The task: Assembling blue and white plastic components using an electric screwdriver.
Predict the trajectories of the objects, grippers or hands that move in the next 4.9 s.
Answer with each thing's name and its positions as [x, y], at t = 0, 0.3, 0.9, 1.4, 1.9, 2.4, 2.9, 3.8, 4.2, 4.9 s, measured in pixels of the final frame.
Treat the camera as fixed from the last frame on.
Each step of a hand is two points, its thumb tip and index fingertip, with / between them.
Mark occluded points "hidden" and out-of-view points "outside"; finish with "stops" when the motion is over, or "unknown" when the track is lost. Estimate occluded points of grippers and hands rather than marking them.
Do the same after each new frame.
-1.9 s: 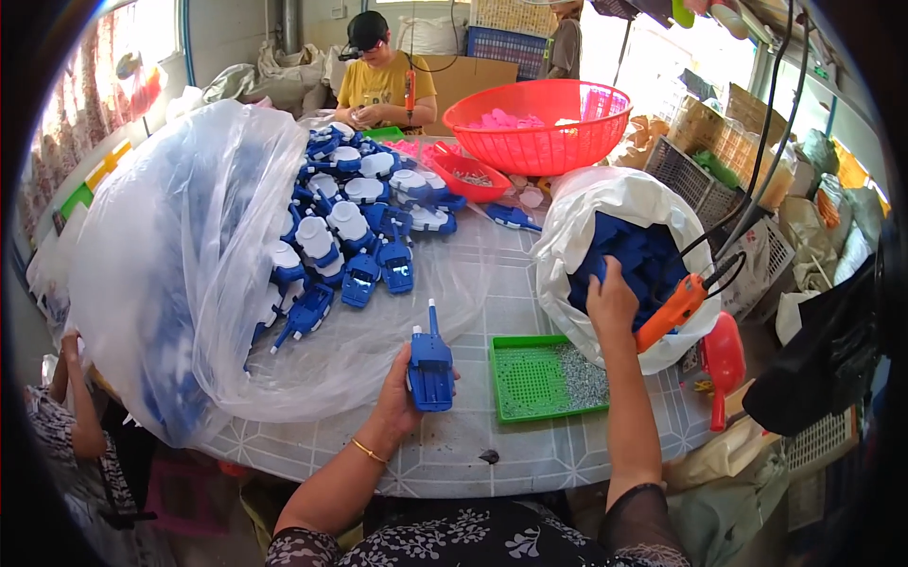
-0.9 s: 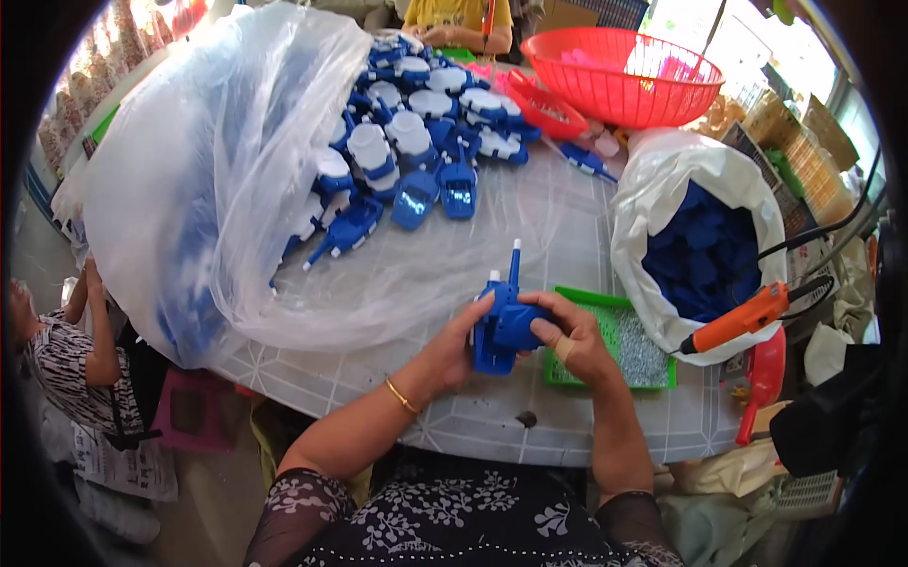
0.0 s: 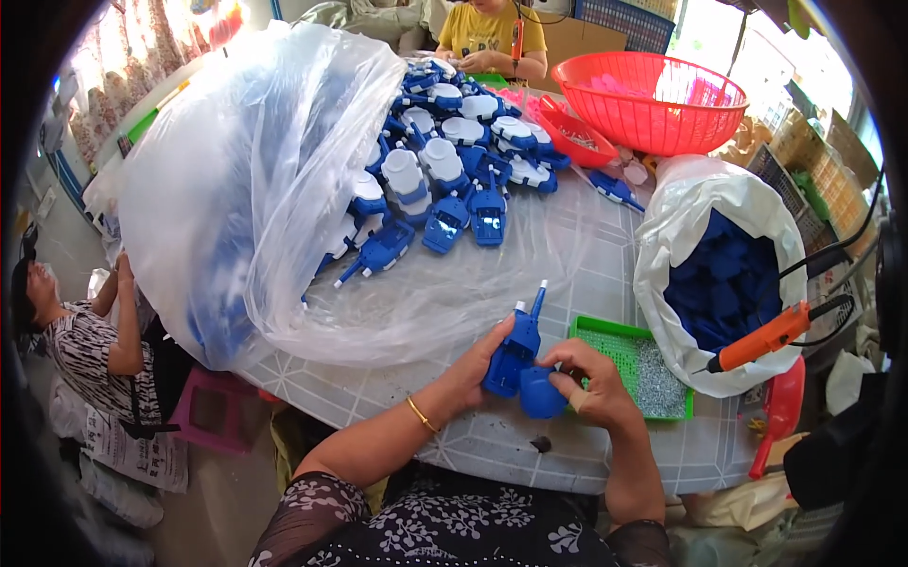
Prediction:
blue and white toy walkie-talkie body: [512, 356] [513, 346] [506, 347] [505, 342] [512, 326] [513, 329] [514, 328] [513, 361] [523, 369] [521, 372]
blue plastic battery cover: [542, 391] [532, 363] [537, 365] [528, 370] [530, 346] [530, 346] [527, 344] [530, 361] [542, 371] [540, 374]
orange electric screwdriver: [762, 339] [762, 339] [762, 339] [762, 339] [762, 339] [762, 339] [762, 339] [762, 339] [757, 330] [676, 330]
left hand: [508, 321]/[534, 335] [529, 347]/[537, 335] [515, 363]/[528, 330] [508, 344]/[531, 325] [494, 313]/[513, 298] [514, 342]/[511, 297] [518, 353]/[508, 297] [510, 386]/[526, 342] [526, 397]/[537, 350] [526, 397]/[537, 353]
right hand: [554, 381]/[551, 365] [556, 357]/[559, 336] [552, 368]/[557, 333] [539, 395]/[543, 356] [528, 375]/[553, 341] [527, 375]/[549, 342] [525, 377]/[547, 343] [579, 364]/[591, 340] [737, 341]/[742, 320] [623, 331]/[638, 318]

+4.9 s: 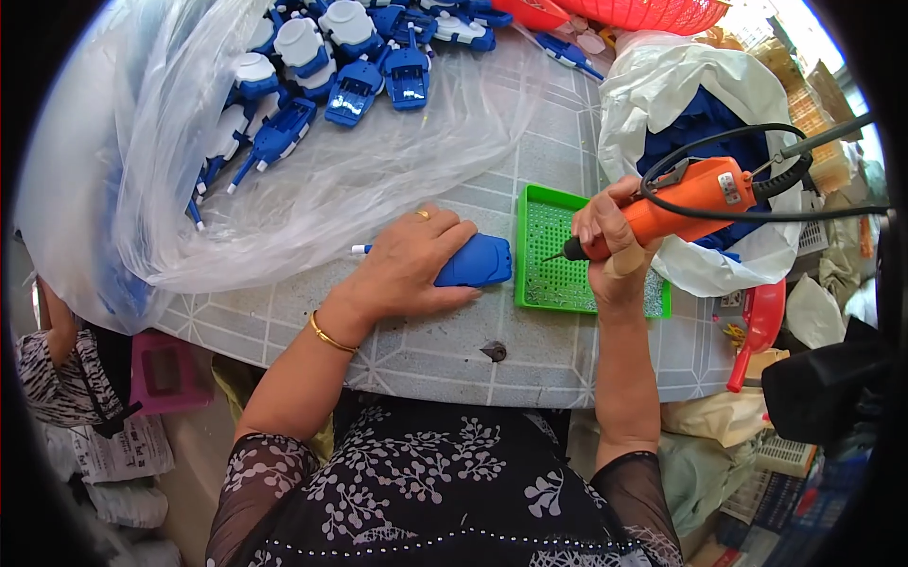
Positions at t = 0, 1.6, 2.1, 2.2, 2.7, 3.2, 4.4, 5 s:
blue and white toy walkie-talkie body: [406, 77] [406, 77] [406, 77] [406, 77] [406, 77] [406, 77] [414, 72] [451, 287]
orange electric screwdriver: [667, 208] [650, 210] [644, 206] [643, 206] [638, 208] [694, 222] [765, 250] [765, 250]
left hand: [467, 292]/[475, 235] [472, 294]/[478, 237] [472, 292]/[472, 243] [472, 292]/[472, 243] [472, 290]/[472, 244] [478, 292]/[479, 240] [258, 407]/[248, 386] [453, 316]/[461, 263]
right hand: [592, 203]/[611, 189] [583, 199]/[597, 187] [573, 194]/[590, 183] [571, 193]/[589, 185] [560, 194]/[581, 196] [621, 200]/[635, 180] [438, 107]/[453, 90] [509, 265]/[498, 228]

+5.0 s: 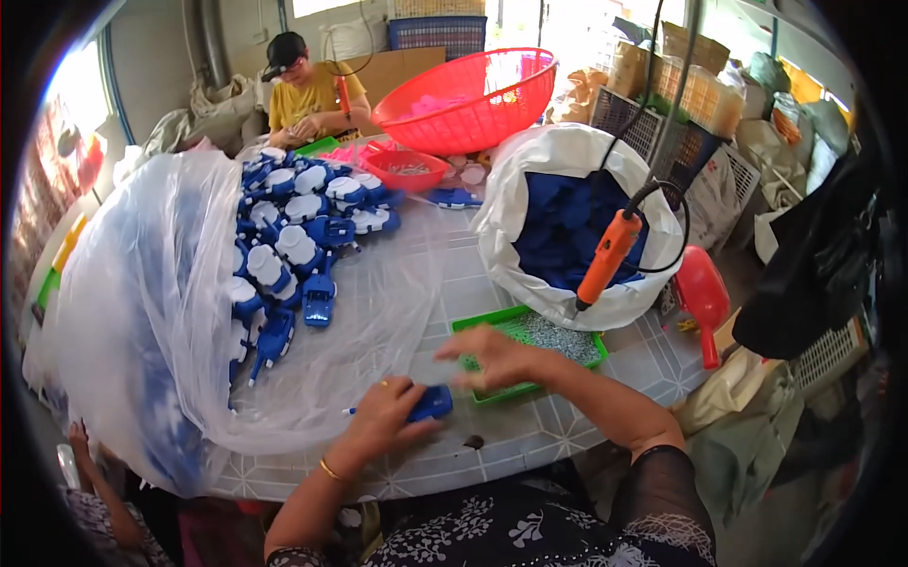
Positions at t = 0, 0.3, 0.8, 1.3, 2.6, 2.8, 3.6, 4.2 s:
blue and white toy walkie-talkie body: [418, 405] [431, 413] [427, 417] [424, 417] [409, 416] [406, 415] [398, 414] [394, 415]
blue plastic battery cover: hidden hidden [549, 240] [414, 375] [436, 361] [435, 380] [438, 404] [434, 407]
left hand: [434, 426]/[425, 391] [444, 438]/[438, 395] [444, 437]/[429, 389] [411, 404]/[402, 384] [427, 431]/[401, 372] [430, 437]/[408, 379] [436, 431]/[411, 398] [436, 434]/[411, 400]
right hand: [457, 380]/[440, 359] [546, 260]/[554, 241] [543, 249]/[544, 235] [431, 374]/[416, 353] [450, 385]/[438, 352] [450, 399]/[438, 365] [461, 422]/[434, 392] [460, 420]/[431, 396]

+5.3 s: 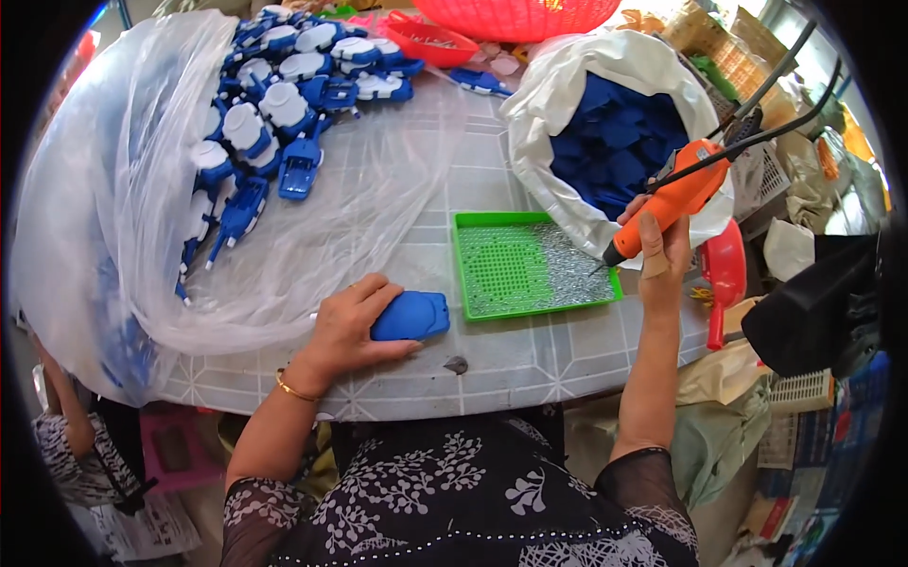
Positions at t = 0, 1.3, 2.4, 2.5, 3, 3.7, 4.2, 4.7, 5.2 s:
blue and white toy walkie-talkie body: [400, 316] [401, 319] [406, 320] [407, 322] [410, 318] [325, 388] [262, 451] hidden hidden
blue plastic battery cover: [421, 315] [423, 316] [427, 317] [428, 318] [430, 315] [349, 386] [268, 446] hidden hidden
orange electric screwdriver: [670, 201] [595, 230] [537, 248] [538, 251] [543, 255] [681, 206] stops
left hand: [413, 344]/[399, 293] [415, 346]/[402, 295] [415, 348]/[403, 297] [415, 349]/[405, 297] [418, 347]/[410, 293] [344, 426]/[324, 347] [275, 460]/[253, 443] [293, 433]/[269, 423] [295, 421]/[268, 412]
right hand: [647, 215]/[647, 192] [543, 235]/[555, 232] [486, 258]/[504, 234] [482, 263]/[503, 240] [458, 282]/[481, 272] [606, 262]/[613, 260] [539, 267]/[525, 247] [492, 282]/[483, 263] [525, 250]/[518, 240]

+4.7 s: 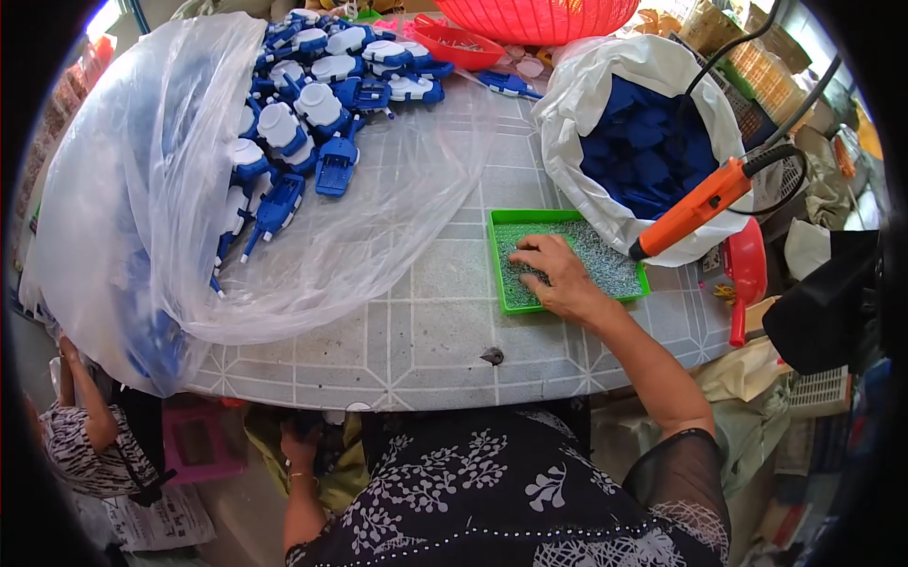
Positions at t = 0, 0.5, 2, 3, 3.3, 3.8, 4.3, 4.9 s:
green tray of screws: [566, 259] [566, 259] [566, 259] [566, 259] [566, 259] [563, 264] [544, 267] [519, 272]
left hand: [320, 427]/[296, 417] [322, 416]/[295, 407] [345, 418]/[332, 402] [325, 444]/[316, 436] [328, 439]/[314, 426] [369, 409]/[366, 379] [483, 290]/[471, 269] [424, 286]/[435, 264]
right hand: [526, 277]/[517, 258] [557, 246]/[550, 236] [530, 262]/[524, 253] [554, 238]/[543, 234] [541, 275]/[532, 268] [639, 263]/[636, 259] [625, 287]/[628, 286] [610, 322]/[606, 276]

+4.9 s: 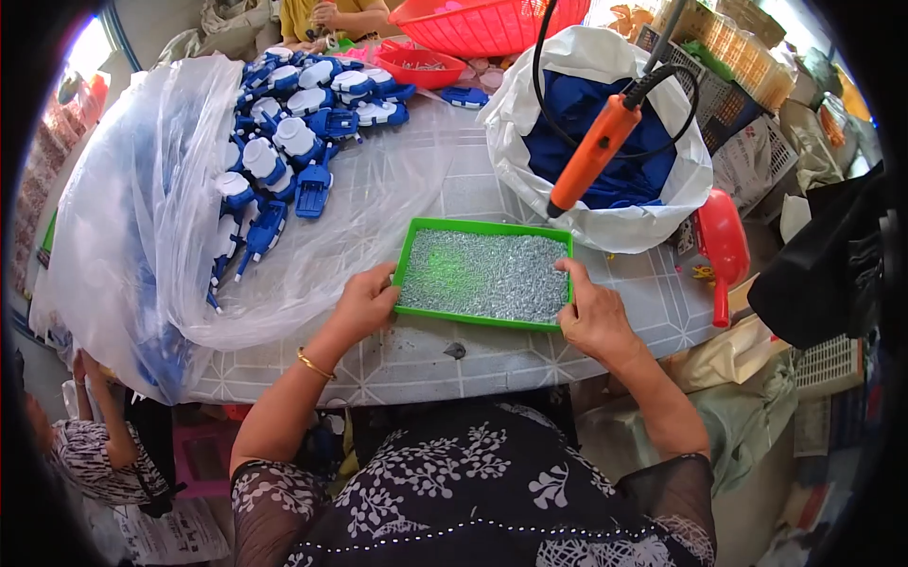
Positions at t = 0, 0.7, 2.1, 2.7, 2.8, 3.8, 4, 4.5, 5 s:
green tray of screws: [484, 275] [489, 274] [500, 269] [505, 253] [503, 247] [512, 306] [504, 300] [499, 272] [514, 271]
left hand: [394, 293]/[405, 273] [393, 303]/[402, 285] [401, 291]/[408, 293] [410, 286]/[421, 275] [410, 284]/[421, 272] [465, 231]/[475, 227] [498, 230]/[507, 216] [407, 259]/[396, 234] [455, 336]/[438, 274]
right hand: [572, 315]/[562, 271] [574, 303]/[563, 281] [585, 273]/[573, 256] [581, 261]/[573, 249] [580, 256]/[572, 244] [480, 399]/[485, 403] [429, 365]/[437, 366] [442, 226]/[449, 228] [523, 229]/[527, 234]

